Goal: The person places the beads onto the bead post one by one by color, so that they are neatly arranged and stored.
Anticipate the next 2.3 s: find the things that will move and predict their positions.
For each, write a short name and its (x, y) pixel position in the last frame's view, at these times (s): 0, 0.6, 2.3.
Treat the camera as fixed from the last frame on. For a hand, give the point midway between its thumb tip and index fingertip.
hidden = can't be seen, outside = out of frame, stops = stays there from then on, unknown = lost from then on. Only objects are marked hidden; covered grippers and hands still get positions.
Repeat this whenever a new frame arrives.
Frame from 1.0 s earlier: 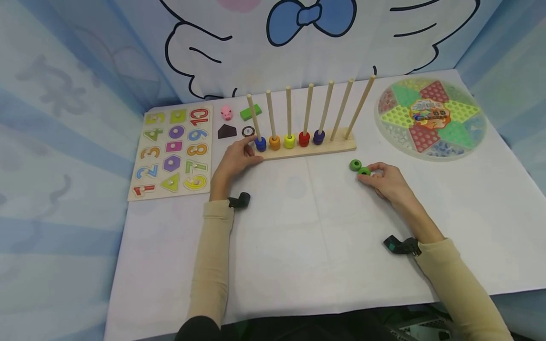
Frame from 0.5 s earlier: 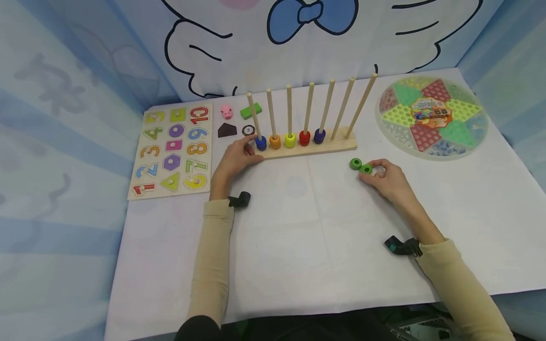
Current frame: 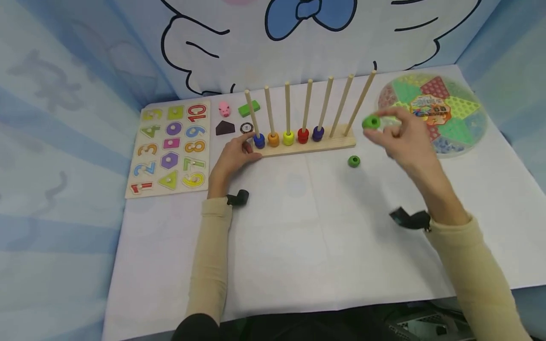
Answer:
green wooden bead: (371, 123) (351, 76) (331, 135)
right hand: (369, 127) (351, 80) unknown

